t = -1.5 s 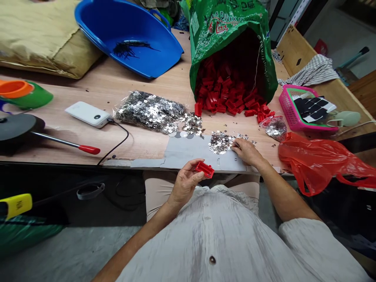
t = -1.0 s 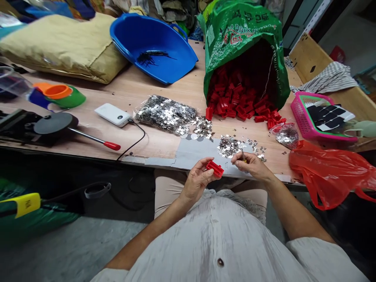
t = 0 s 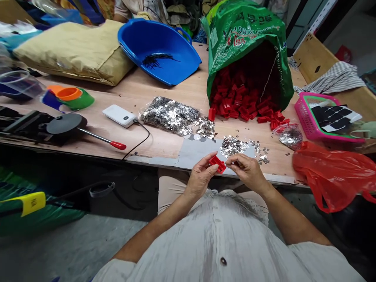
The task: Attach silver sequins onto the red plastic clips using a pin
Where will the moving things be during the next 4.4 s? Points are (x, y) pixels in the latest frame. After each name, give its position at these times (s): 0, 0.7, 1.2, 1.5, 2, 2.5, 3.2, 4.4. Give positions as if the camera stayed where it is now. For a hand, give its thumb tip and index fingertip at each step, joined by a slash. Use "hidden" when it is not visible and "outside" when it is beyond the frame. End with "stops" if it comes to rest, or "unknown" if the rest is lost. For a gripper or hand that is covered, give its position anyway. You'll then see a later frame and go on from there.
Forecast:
red plastic clip: (217, 164) (220, 166) (215, 163) (216, 163) (216, 164) (213, 163) (228, 176) hidden
yellow-handled pin tool: (236, 163) (236, 169) (229, 165) (228, 167) (224, 168) (233, 166) hidden hidden
left hand: (218, 166)/(217, 153) (222, 169)/(221, 157) (220, 170)/(220, 160) (220, 170)/(224, 159) (220, 169)/(223, 162) (221, 166)/(217, 161) (224, 170)/(225, 175) (222, 176)/(225, 172)
right hand: (228, 165)/(225, 164) (227, 176)/(225, 171) (230, 168)/(224, 163) (228, 169)/(222, 167) (226, 170)/(221, 169) (231, 170)/(226, 164) (237, 176)/(227, 171) (249, 135)/(244, 135)

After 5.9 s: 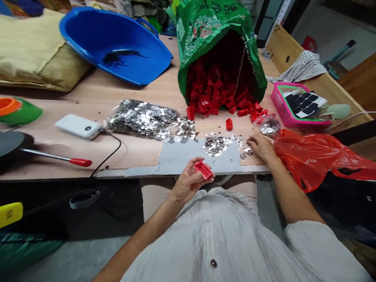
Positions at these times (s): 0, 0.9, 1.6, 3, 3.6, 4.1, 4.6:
red plastic clip: (203, 169) (206, 175) (208, 181) (209, 180) (202, 170) (201, 166) (200, 167)
yellow-handled pin tool: hidden (219, 169) (222, 165) (223, 172) (225, 164) (226, 157) (219, 173)
left hand: (202, 172)/(203, 159) (202, 169)/(212, 161) (205, 172)/(212, 160) (210, 186)/(211, 176) (200, 172)/(201, 158) stops
right hand: (250, 141)/(248, 141) (213, 170)/(208, 171) (211, 173)/(215, 171) (216, 182)/(217, 174) (227, 147)/(228, 149) (218, 163)/(216, 160) (212, 173)/(206, 174)

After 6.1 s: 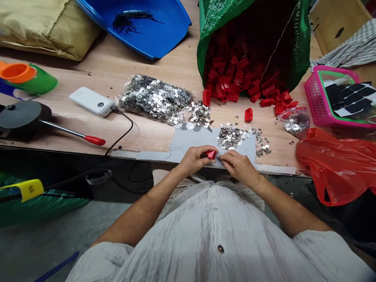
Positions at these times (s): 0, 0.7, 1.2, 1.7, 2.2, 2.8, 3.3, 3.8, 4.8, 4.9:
red plastic clip: (211, 154) (208, 158) (213, 168) (212, 166) (208, 180) hidden hidden hidden hidden hidden
red plastic clip: (248, 114) (248, 114) (248, 114) (248, 114) (248, 114) (240, 129) (219, 164) (216, 165) stops
yellow-handled pin tool: (220, 158) (231, 159) hidden hidden hidden hidden hidden hidden (276, 147) (263, 153)
left hand: (216, 162)/(219, 152) (215, 163)/(212, 154) (209, 159)/(210, 164) (208, 157)/(207, 165) (215, 180)/(210, 181) (223, 173)/(226, 161) (221, 164)/(218, 156) (218, 165)/(217, 155) (221, 170)/(214, 158) (222, 172)/(216, 160)
right hand: (224, 161)/(218, 159) (227, 163)/(222, 154) (221, 172)/(214, 161) (221, 166)/(213, 160) (250, 130)/(247, 123) (243, 137)/(241, 136) (265, 150)/(260, 146) (267, 146)/(265, 146) (268, 147)/(265, 146) (256, 155)/(254, 153)

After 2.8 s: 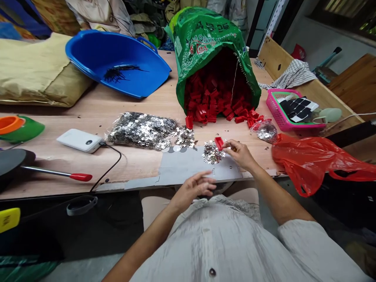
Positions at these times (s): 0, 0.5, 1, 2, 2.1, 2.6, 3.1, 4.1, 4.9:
red plastic clip: (219, 143) (205, 177) (202, 179) (200, 177) (201, 178) (202, 183) (203, 181) (209, 188) (199, 177)
yellow-handled pin tool: hidden hidden hidden (253, 154) (242, 161) (217, 176) (223, 169) (223, 181) hidden
left hand: (210, 184)/(212, 174) (206, 177)/(205, 171) (204, 178)/(203, 170) (206, 182)/(199, 173) (208, 184)/(201, 174) (211, 186)/(206, 176) (209, 186)/(204, 175) (212, 196)/(209, 184) (203, 181)/(199, 173)
right hand: (223, 150)/(222, 150) (245, 158)/(241, 156) (248, 155)/(247, 154) (246, 155)/(245, 154) (236, 163)/(235, 162) (210, 178)/(207, 181) (213, 175)/(212, 174) (218, 189)/(218, 181) (230, 151)/(230, 151)

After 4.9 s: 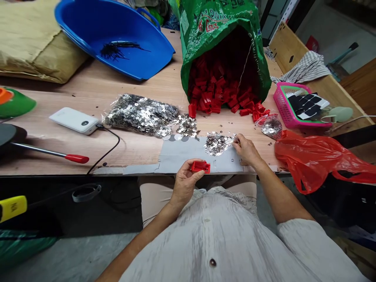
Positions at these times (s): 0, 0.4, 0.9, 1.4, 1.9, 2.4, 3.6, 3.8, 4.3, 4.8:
yellow-handled pin tool: hidden hidden (223, 161) (223, 167) (217, 166) (213, 167) stops
left hand: (205, 172)/(201, 163) (202, 170)/(198, 157) (203, 167)/(201, 151) (207, 170)/(206, 156) (207, 171)/(206, 160) stops
right hand: (233, 144)/(233, 143) (231, 145)/(230, 145) (213, 164)/(213, 167) (214, 173)/(212, 170) (216, 168)/(209, 164) stops

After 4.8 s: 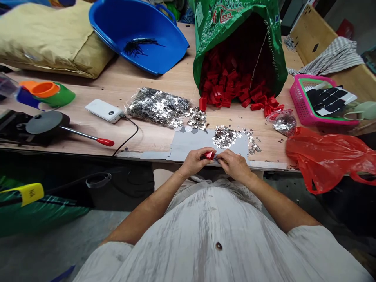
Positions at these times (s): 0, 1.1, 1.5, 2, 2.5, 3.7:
red plastic clip: (210, 155) (208, 160) (210, 162) (206, 174) hidden hidden
left hand: (214, 162)/(216, 153) (204, 151)/(205, 156) (206, 153)/(208, 158) (205, 171)/(205, 171) (198, 173)/(198, 166) unknown
right hand: (220, 160)/(216, 159) (216, 164)/(209, 154) (218, 161)/(210, 157) (245, 127)/(246, 120) (281, 102)/(285, 99) (205, 70)/(208, 57)

